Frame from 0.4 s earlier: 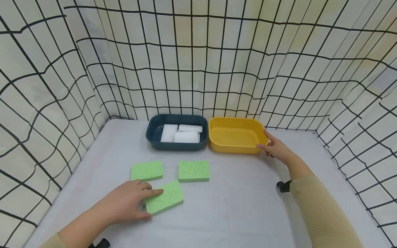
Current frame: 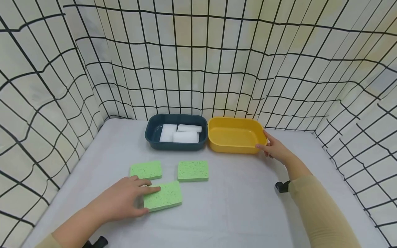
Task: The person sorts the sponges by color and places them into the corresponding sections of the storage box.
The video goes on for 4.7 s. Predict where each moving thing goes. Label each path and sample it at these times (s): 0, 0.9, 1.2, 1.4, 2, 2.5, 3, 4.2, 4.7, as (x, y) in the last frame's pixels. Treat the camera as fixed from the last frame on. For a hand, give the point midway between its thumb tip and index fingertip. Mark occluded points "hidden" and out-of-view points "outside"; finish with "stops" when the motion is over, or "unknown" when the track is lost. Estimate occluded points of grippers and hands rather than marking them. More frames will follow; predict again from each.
green sponge: (163, 196) (165, 179) (171, 171) (178, 164) (202, 148) (225, 132) (236, 132) (237, 140) (237, 140)
left hand: (149, 200) (149, 181) (156, 172) (162, 167) (187, 150) (210, 135) (223, 133) (223, 140) (221, 136)

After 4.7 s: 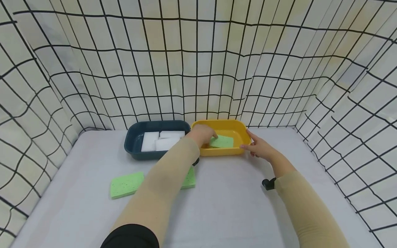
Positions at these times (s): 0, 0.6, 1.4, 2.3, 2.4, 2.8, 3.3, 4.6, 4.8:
green sponge: (189, 178) (189, 178) (189, 178) (189, 178) (189, 178) (176, 182) (176, 181) (196, 150) (204, 140)
left hand: (204, 139) (205, 136) (199, 134) (164, 173) (163, 175) (163, 181) (163, 182) (180, 149) (189, 139)

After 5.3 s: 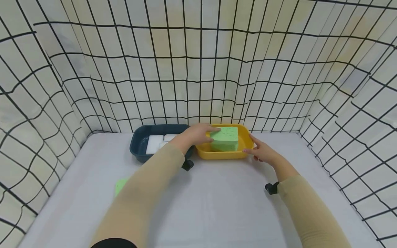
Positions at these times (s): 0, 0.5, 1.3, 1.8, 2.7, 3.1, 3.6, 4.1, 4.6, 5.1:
green sponge: (224, 135) (229, 142) (234, 144) stops
green sponge: (122, 186) (122, 186) (122, 186) (122, 186) (122, 186) (122, 186) (122, 186) (126, 189) (127, 187) (139, 176)
left hand: (210, 135) (216, 141) (222, 143) (219, 139) (187, 147) (152, 165) (122, 181) (120, 190) (121, 186) (134, 175)

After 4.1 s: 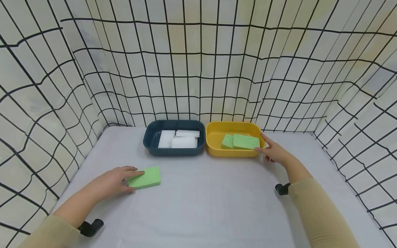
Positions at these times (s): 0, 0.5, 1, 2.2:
green sponge: (145, 178) (147, 176) (160, 164) (219, 133)
left hand: (134, 181) (135, 178) (147, 167) (206, 135)

